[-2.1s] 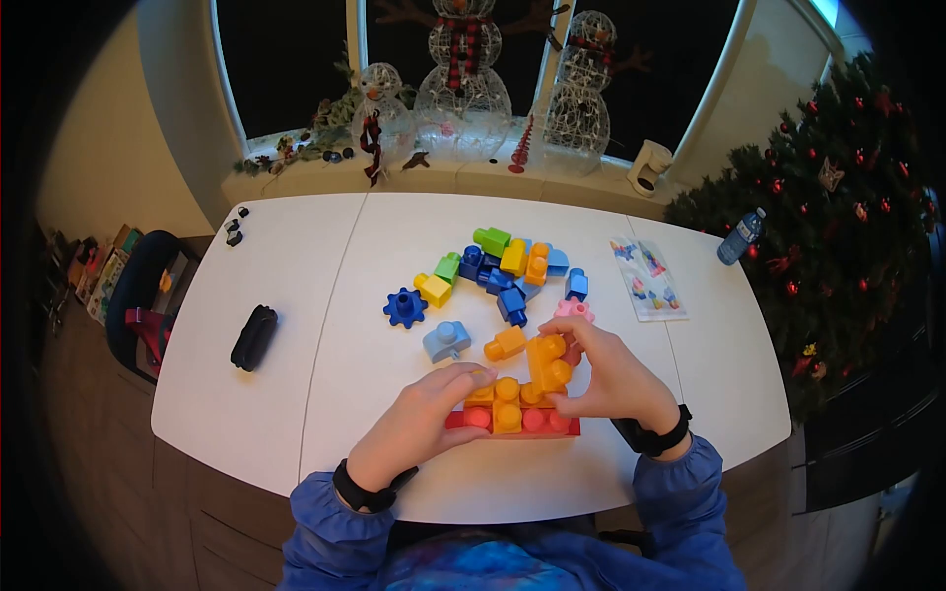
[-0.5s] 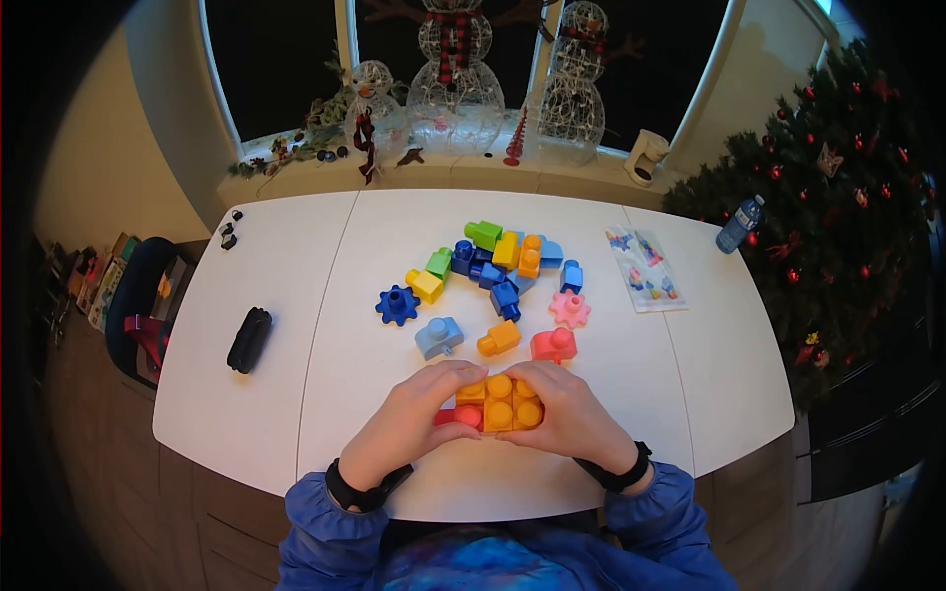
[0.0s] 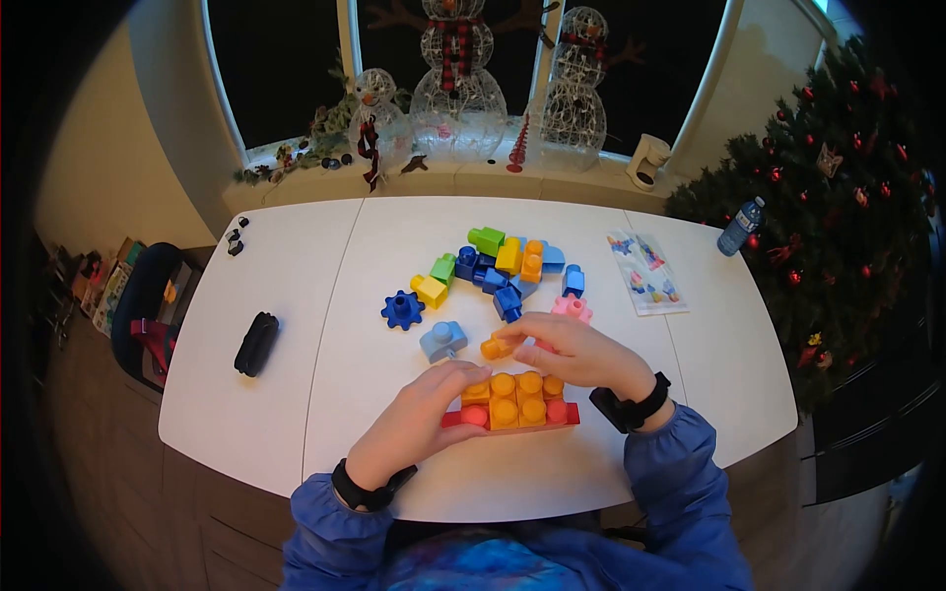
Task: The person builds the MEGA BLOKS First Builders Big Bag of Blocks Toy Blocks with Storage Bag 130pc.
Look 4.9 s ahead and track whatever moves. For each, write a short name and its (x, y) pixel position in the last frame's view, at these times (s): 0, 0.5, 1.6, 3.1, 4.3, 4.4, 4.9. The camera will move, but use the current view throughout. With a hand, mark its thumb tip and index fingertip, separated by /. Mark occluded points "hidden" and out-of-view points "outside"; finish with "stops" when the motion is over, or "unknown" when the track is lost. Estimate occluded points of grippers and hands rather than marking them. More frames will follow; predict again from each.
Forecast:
orange single-stud block: (500, 346) (512, 333) (553, 382) stops
orange two-stud block: (532, 262) (532, 262) (532, 262) (513, 379) stops
light blue block with axle peg: (443, 341) (443, 341) (443, 341) (443, 341) (443, 339) (443, 337) (487, 413)
left hand: (484, 433)/(488, 375) (482, 433)/(487, 374) (478, 430)/(482, 371) (478, 433)/(467, 367) (438, 352)/(431, 321) (436, 352)/(429, 321) (459, 431)/(473, 398)
right hand: (512, 381)/(503, 342) (518, 350)/(503, 322) (557, 401)/(555, 368) (530, 395)/(530, 374) (555, 394)/(560, 365) stops

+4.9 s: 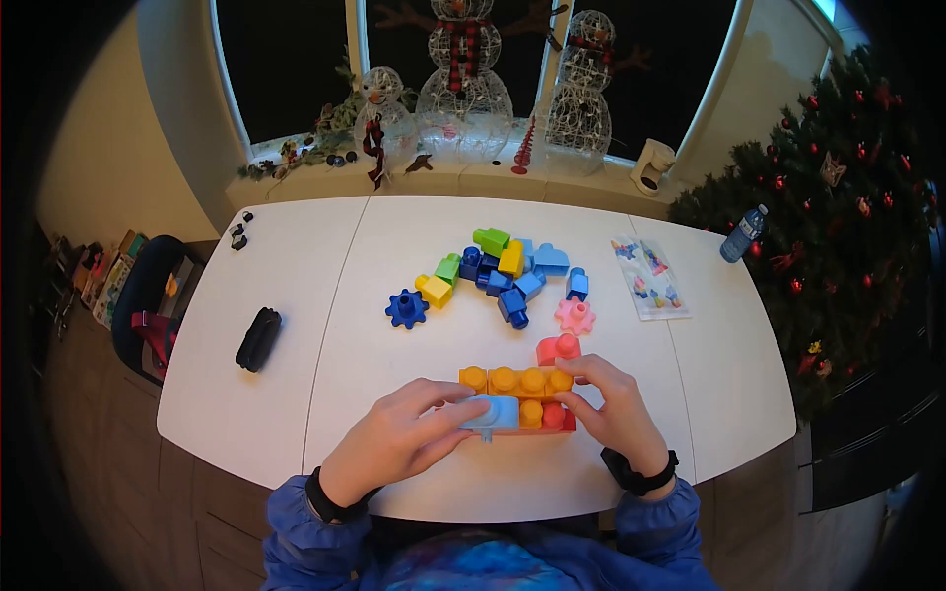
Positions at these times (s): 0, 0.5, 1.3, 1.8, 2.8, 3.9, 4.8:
pink block with axle peg: (557, 349) (558, 351) (570, 374) (543, 409) stops
yellow single-stud block: (433, 290) (433, 290) (433, 290) (433, 290) (432, 284) (474, 370) (473, 370)
left hand: (463, 431)/(479, 398) (464, 428)/(490, 402) (467, 430)/(492, 406) (468, 430)/(492, 405) (441, 305)/(413, 283) (464, 404)/(477, 358) (478, 426)/(475, 351)
right hand: (559, 396)/(564, 367) (569, 390)/(563, 362) (590, 386)/(583, 360) (558, 424)/(559, 402) (553, 414)/(558, 396) (554, 415)/(555, 398) (513, 328)/(534, 321)

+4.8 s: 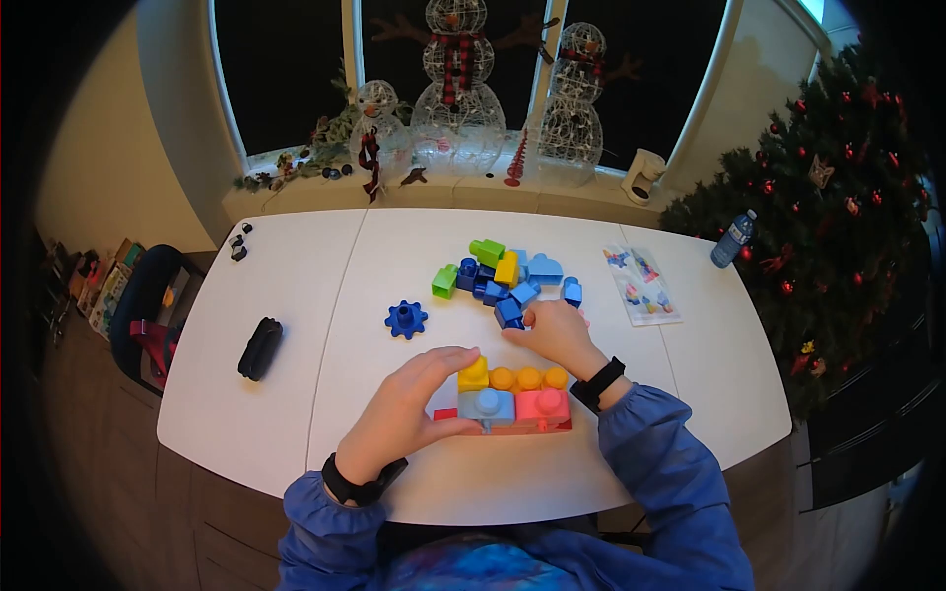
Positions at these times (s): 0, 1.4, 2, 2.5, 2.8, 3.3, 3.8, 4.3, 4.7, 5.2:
yellow single-stud block: (507, 269) (507, 269) (507, 269) (507, 269) (507, 269) (507, 269) (505, 271) (507, 274) (569, 328) (563, 369)
dark blue single-stud block: (510, 313) (503, 371) stops
dark blue single-stud block: (494, 293) (494, 293) (493, 301) (543, 362) (534, 372) stops
right hand: (509, 336)/(529, 328) (501, 317)/(504, 299) (497, 310)/(501, 288) (558, 378)/(551, 341) (551, 378)/(538, 346) (539, 363)/(527, 352) (510, 286)/(509, 254) (510, 285)/(504, 258) (580, 340)/(576, 303) (565, 386)/(563, 356)

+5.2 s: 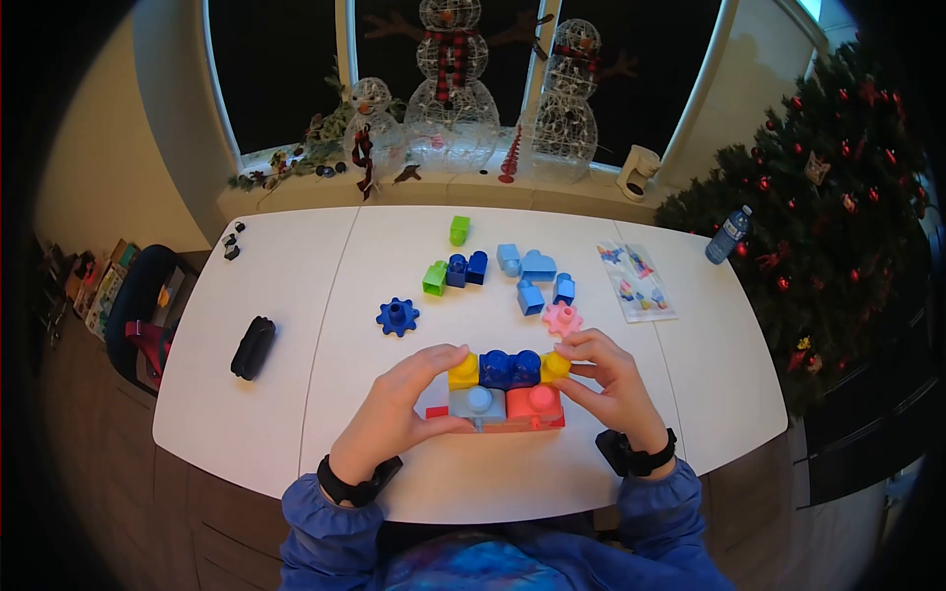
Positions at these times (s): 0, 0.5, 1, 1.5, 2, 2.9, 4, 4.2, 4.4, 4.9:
dark blue single-stud block: (457, 270) (457, 270) (457, 270) (457, 270) (457, 270) (460, 271) (495, 360) stops
green single-stud block: (435, 276) (435, 276) (437, 272) (436, 292) (461, 358) stops
left hand: (471, 426)/(465, 351) (466, 424)/(463, 353) (444, 286)/(431, 264) (431, 319)/(422, 281) (450, 381)/(448, 339) (464, 387)/(451, 354) stops
right hand: (557, 383)/(554, 353) (553, 384)/(553, 351) (551, 383)/(552, 351) (551, 385)/(553, 352) (551, 384)/(552, 352) (477, 281)/(466, 260) (510, 367)/(496, 340) (506, 368)/(495, 344) (505, 369)/(494, 344) (476, 266)/(488, 247)

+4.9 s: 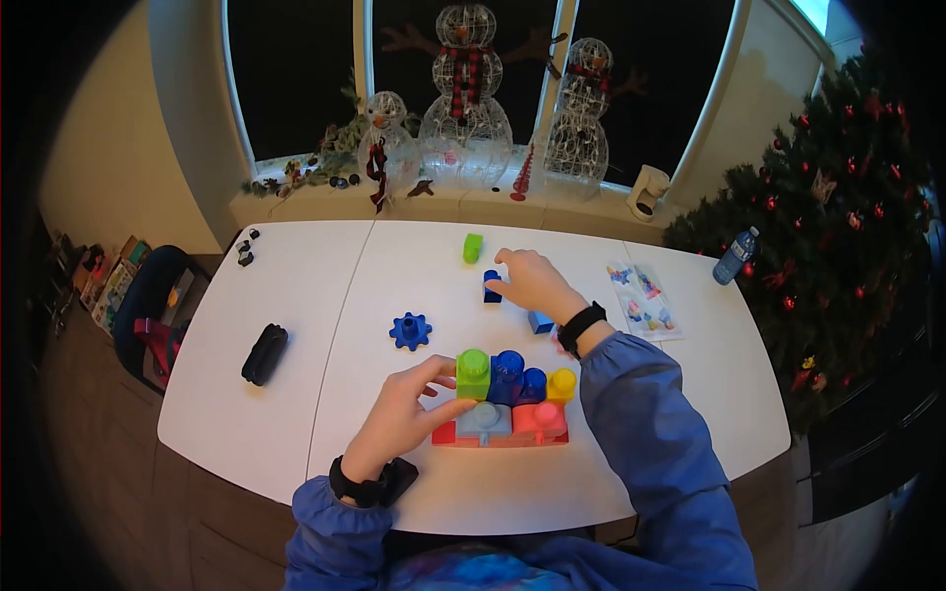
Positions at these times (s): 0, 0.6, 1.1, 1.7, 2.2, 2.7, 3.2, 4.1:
dark blue single-stud block: (492, 287) (501, 278) (542, 372) (537, 363) stops
green single-stud block: (473, 248) (473, 248) (473, 248) (473, 248) (471, 247) (475, 264) (540, 266) (562, 362)
left hand: (471, 405)/(463, 373) (471, 406)/(462, 374) (473, 405)/(462, 373) (466, 401)/(457, 369) (465, 403)/(454, 372) (466, 403)/(454, 372) (466, 402)/(455, 370) (466, 381)/(460, 341)
right hand: (489, 284)/(501, 266) (508, 288)/(501, 255) (555, 390)/(539, 348) (544, 315)/(531, 286) (483, 251)/(467, 244) (477, 259)/(471, 257) (536, 281)/(539, 256) (557, 377)/(563, 342)

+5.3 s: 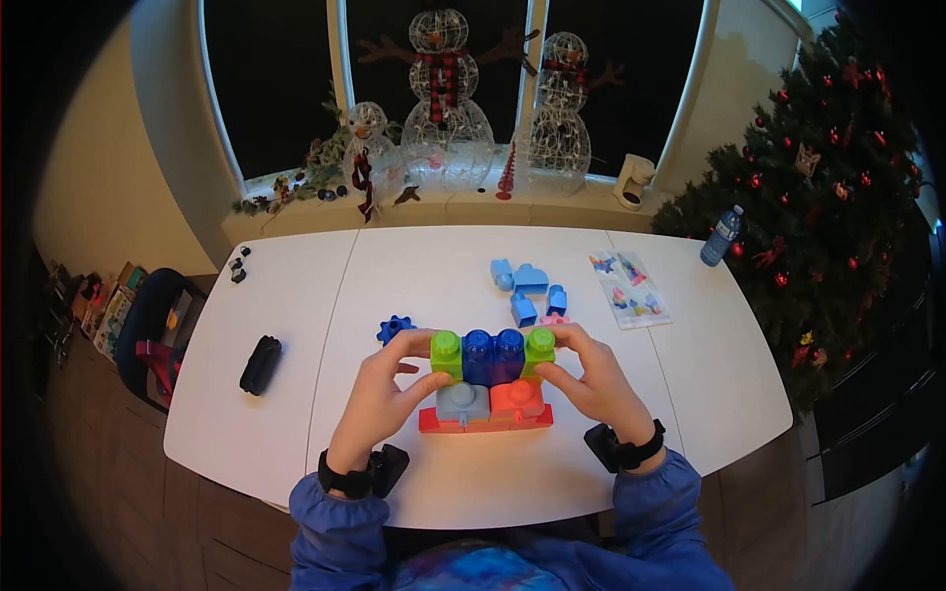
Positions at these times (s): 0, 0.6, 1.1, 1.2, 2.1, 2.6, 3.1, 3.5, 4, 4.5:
medium blue single-stud block: (523, 309) (524, 305) (502, 271) (495, 270) (482, 336) stops
medium blue single-stud block: (556, 301) (556, 301) (556, 301) (556, 301) (556, 301) (562, 298) (534, 288) (516, 335) stops
left hand: (448, 380)/(437, 336) (461, 381)/(449, 349) stops
right hand: (537, 366)/(539, 329) (524, 292)/(538, 280) (505, 283)/(503, 250) (500, 287)/(494, 243) (509, 313)/(501, 277) (550, 300)/(566, 283) (544, 305)/(546, 247) (527, 355)/(518, 312) (536, 297)/(530, 271) (519, 278)/(529, 264)

